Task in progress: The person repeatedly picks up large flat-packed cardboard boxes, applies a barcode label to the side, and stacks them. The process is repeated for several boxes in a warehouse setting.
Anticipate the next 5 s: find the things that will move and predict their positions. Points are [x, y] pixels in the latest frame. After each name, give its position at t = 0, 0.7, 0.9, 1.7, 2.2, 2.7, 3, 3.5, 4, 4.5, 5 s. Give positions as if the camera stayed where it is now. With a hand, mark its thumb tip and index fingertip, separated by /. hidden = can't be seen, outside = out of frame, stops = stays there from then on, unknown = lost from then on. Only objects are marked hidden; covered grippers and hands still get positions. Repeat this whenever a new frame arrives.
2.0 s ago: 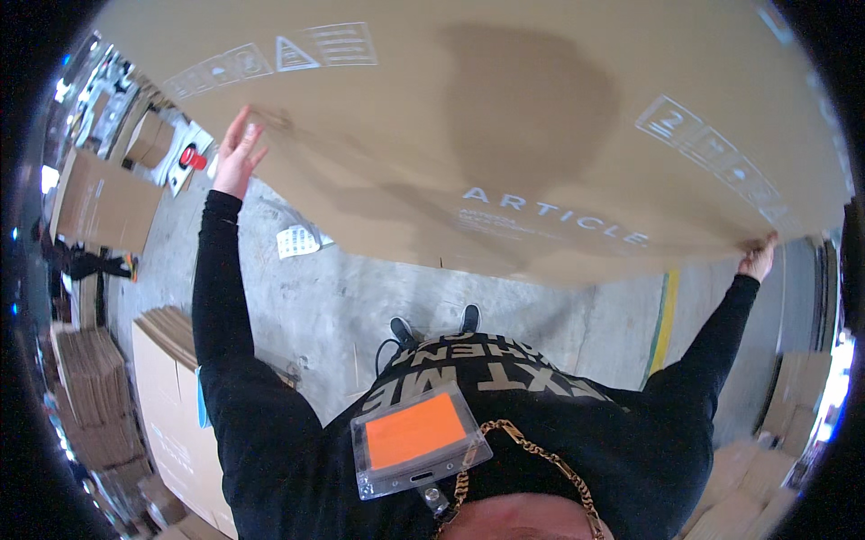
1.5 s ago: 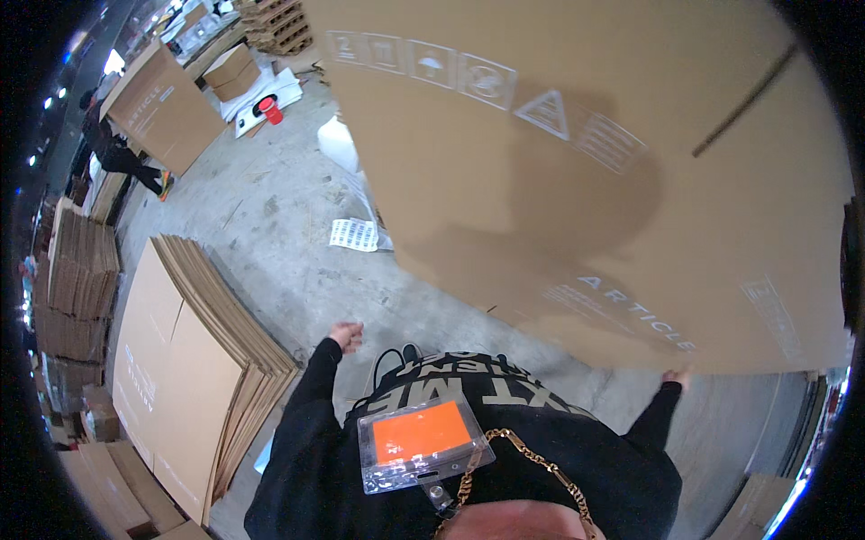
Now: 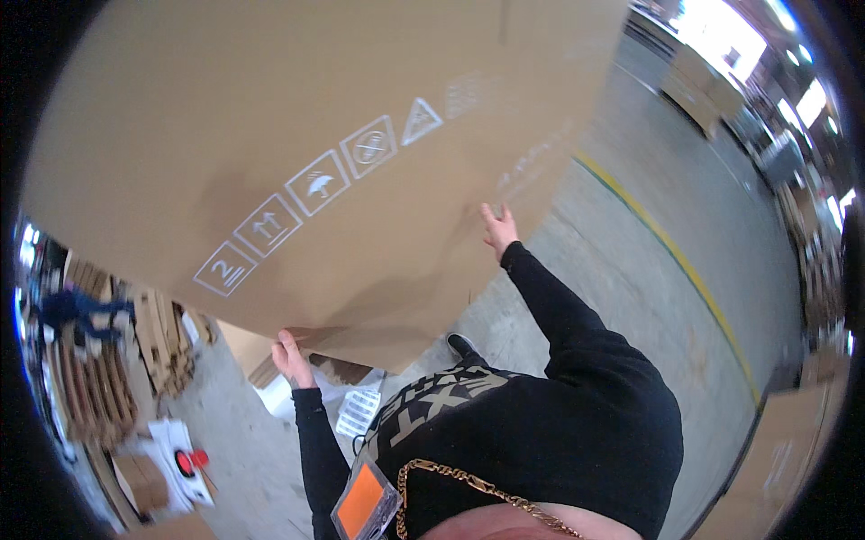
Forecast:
large flattened cardboard box: [338, 162] [309, 230] stops
white barcode label: hidden hidden hidden [334, 416] [323, 426] [351, 414] [428, 396] [431, 356] [556, 346] [632, 315] [633, 263]
long white strip of barcode labels: [324, 398] [324, 398] [324, 398] [329, 384] [319, 378] [336, 378] [335, 381] [488, 265] stops
left hand: [283, 330]/[292, 327] [291, 378]/[280, 375] [292, 402]/[290, 400] [339, 422]/[337, 419] [332, 425]/[330, 424] [332, 431]/[321, 417] [320, 422]/[306, 412] [394, 368]/[389, 363] [543, 344]/[540, 341] [621, 304]/[619, 298] [629, 244]/[626, 240]
right hand: [487, 205]/[509, 205] [411, 354]/[418, 326] [392, 387]/[388, 362] [340, 423]/[326, 415] [322, 426]/[319, 425] [378, 427]/[368, 420] [437, 408]/[436, 398] [451, 333]/[443, 350] [576, 328]/[560, 330] [645, 330]/[640, 326] [642, 277]/[637, 277]

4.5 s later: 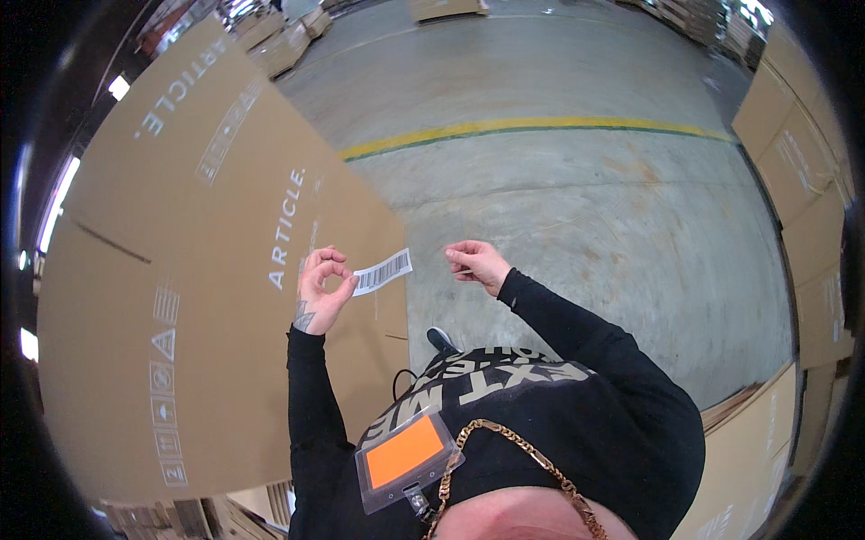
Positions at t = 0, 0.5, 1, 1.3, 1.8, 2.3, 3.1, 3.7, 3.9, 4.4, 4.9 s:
white barcode label: [381, 273] [383, 208] [385, 159] [369, 156] [339, 166] [327, 172] [316, 180] stops
left hand: [356, 280]/[349, 279] [352, 221]/[348, 221] [366, 194]/[361, 195] [361, 198]/[357, 200] [347, 210]/[334, 218] [335, 211]/[334, 217] [323, 217]/[321, 221] stops
right hand: [448, 251]/[447, 251] [414, 215]/[415, 219] [415, 169]/[416, 168] [393, 161]/[393, 160] [358, 167]/[357, 165] [343, 175]/[345, 175] [333, 188]/[334, 185] stops

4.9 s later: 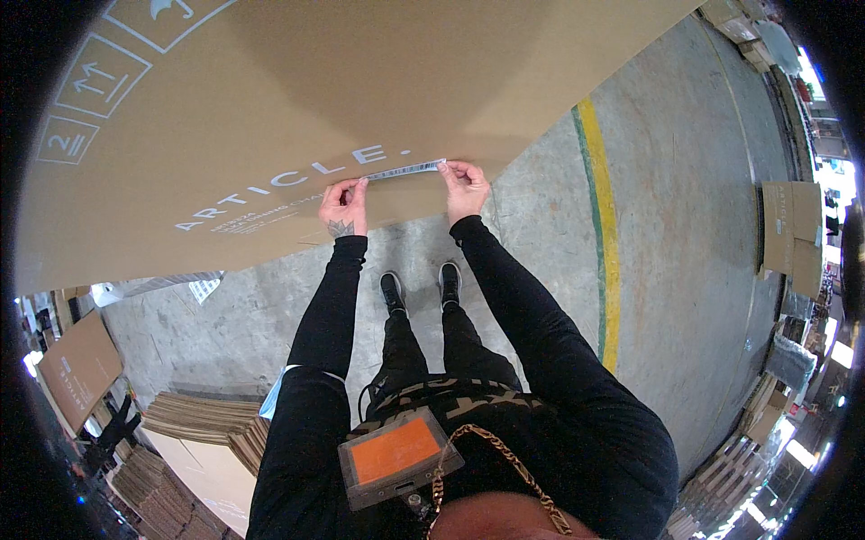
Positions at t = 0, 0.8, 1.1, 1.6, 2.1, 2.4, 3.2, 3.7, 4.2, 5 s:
large flattened cardboard box: [257, 111] [257, 111] [257, 111] [257, 111] [129, 122] [139, 124] [313, 1] hidden outside outside
white barcode label: [404, 170] [408, 171] [405, 169] [405, 169] [404, 175] [403, 187] [451, 275] hidden hidden hidden
left hand: [363, 179]/[357, 183] [389, 181]/[395, 173] [359, 194]/[367, 183] [258, 232]/[257, 226] [379, 384]/[380, 384] [381, 378]/[377, 375] unknown
right hand: [439, 165]/[447, 165] [426, 167]/[424, 166] [454, 164]/[450, 166] [550, 129]/[545, 127] [547, 62]/[551, 52] [548, 78]/[560, 67] [637, 211]/[637, 181] [617, 432]/[638, 439] [517, 381]/[492, 369] [432, 349]/[436, 357]

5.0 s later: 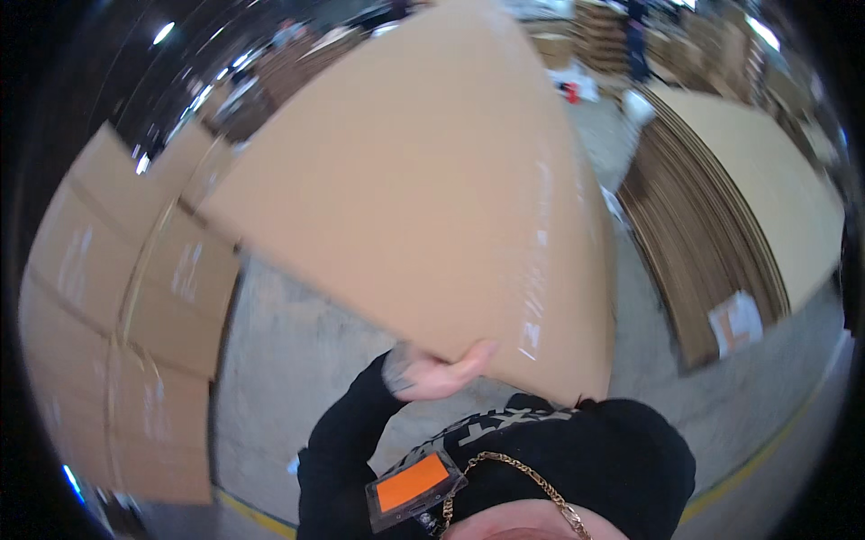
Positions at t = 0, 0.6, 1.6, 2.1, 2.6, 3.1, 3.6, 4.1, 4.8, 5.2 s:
large flattened cardboard box: [453, 223] [483, 158] [390, 204] [383, 188] [397, 189] [398, 194] [403, 197] [408, 191] [518, 141] [518, 141]
left hand: [482, 348]/[487, 331] [390, 219]/[386, 195] [317, 275]/[323, 276] [311, 250]/[313, 249] [317, 264]/[322, 264] [324, 259]/[331, 259] [336, 264]/[341, 263] [336, 249]/[341, 253] [416, 211]/[413, 213] [440, 228]/[434, 228]
right hand: [588, 374]/[575, 379] [512, 256]/[503, 260] [441, 245]/[444, 250] [430, 232]/[431, 238] [414, 221]/[420, 224] [433, 216]/[438, 222] [441, 219]/[442, 225] [425, 234]/[426, 243] [446, 320]/[444, 325] [495, 328]/[492, 336]

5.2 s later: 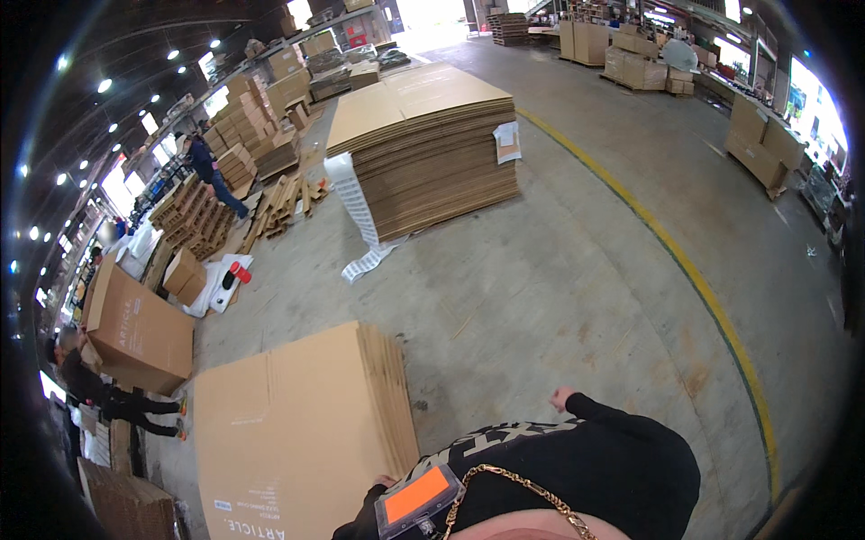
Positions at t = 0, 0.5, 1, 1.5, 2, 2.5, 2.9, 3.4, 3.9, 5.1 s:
large flattened cardboard box: [412, 97] [412, 97] [412, 97] [412, 97] [415, 101] [423, 95] [423, 85] [440, 88] [446, 94] [432, 110]
left hand: [406, 476]/[401, 485] [419, 380]/[416, 386] [452, 161]/[453, 167] [433, 110]/[439, 111] [407, 115]/[413, 122] [411, 115]/[414, 117] [411, 108]/[411, 110] [436, 126]/[435, 127] [454, 149]/[460, 151] [444, 195]/[440, 179]
right hand: [548, 402]/[555, 406] [529, 285]/[531, 285] [576, 307]/[581, 314] [572, 178]/[574, 183] [547, 182]/[551, 185] [541, 173]/[545, 176] [536, 162]/[539, 165] [573, 201]/[576, 204] [543, 159]/[544, 161] [488, 180]/[477, 165]

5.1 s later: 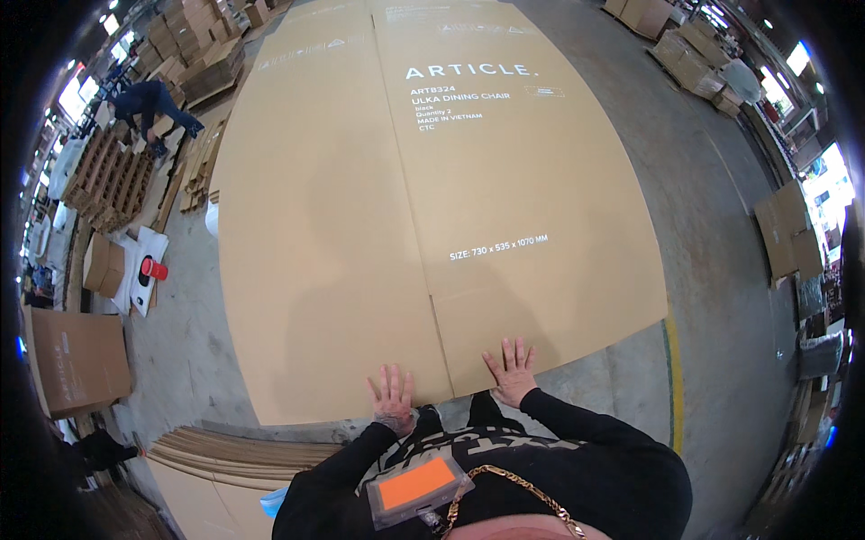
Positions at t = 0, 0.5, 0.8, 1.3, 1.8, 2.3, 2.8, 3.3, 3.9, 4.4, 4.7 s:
large flattened cardboard box: [419, 175] [434, 136] [421, 131] [417, 98] [377, 59] [417, 41] [449, 41] [400, 82] [402, 97] [364, 96] [364, 96]
left hand: [411, 411]/[408, 373] [415, 307]/[393, 280] [399, 175]/[371, 187] [366, 182]/[347, 186] [172, 128]/[171, 138] [169, 79]/[175, 93] [171, 83]/[171, 99] [185, 123]/[195, 125] [184, 147]/[186, 157] [202, 181]/[209, 181] [237, 256]/[238, 264]
right hand: [493, 387]/[483, 353] [468, 301]/[468, 266] [471, 202]/[485, 166] [507, 182]/[514, 146] [536, 131]/[540, 124] [644, 122]/[644, 129] [652, 90]/[643, 94] [648, 87]/[638, 89] [635, 113]/[637, 127] [511, 241]/[509, 249] [426, 283]/[429, 280]

